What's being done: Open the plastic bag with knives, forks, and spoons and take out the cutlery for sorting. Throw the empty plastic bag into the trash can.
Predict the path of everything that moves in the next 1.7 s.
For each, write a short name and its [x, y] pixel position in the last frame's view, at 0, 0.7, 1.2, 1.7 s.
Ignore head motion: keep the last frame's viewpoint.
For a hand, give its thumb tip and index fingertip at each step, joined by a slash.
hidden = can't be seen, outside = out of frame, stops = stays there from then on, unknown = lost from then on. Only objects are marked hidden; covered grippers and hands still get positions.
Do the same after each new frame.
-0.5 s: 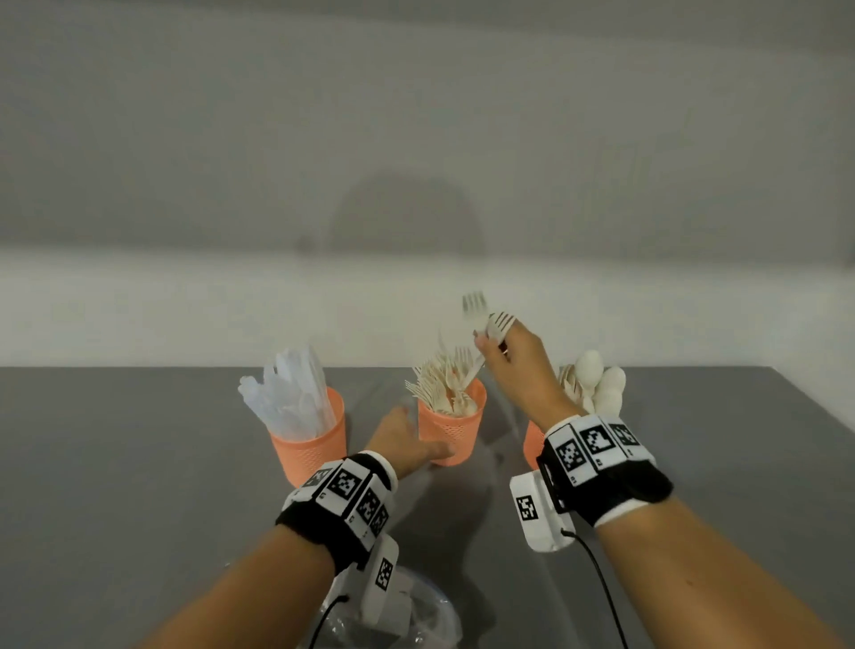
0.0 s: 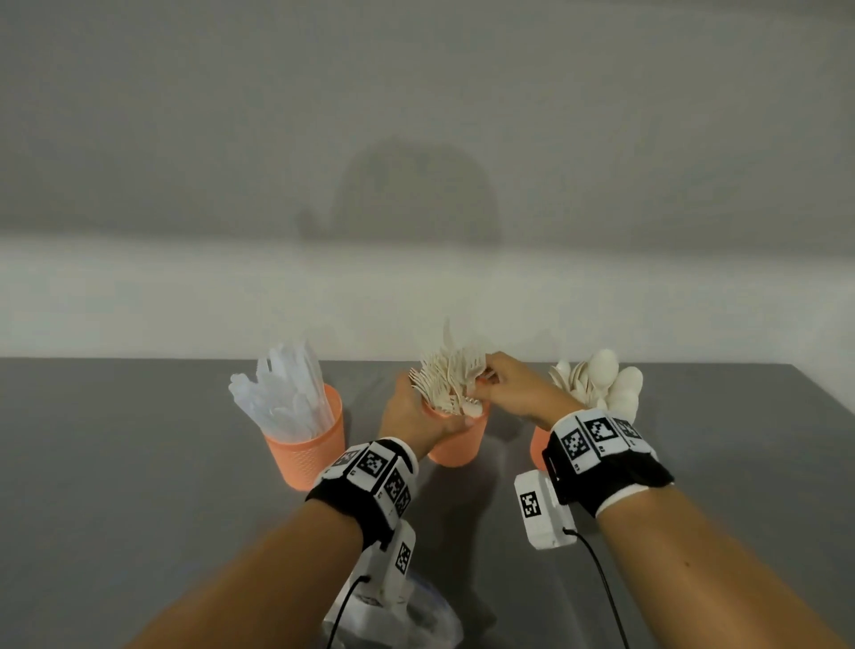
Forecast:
small bunch of white plastic forks: [469, 367] [458, 352] hidden hidden
left hand: [476, 419]/[435, 376] [468, 407]/[424, 359] [458, 418]/[412, 359] unknown
right hand: [467, 387]/[463, 380] [437, 343]/[438, 339] [466, 327]/[453, 320] unknown

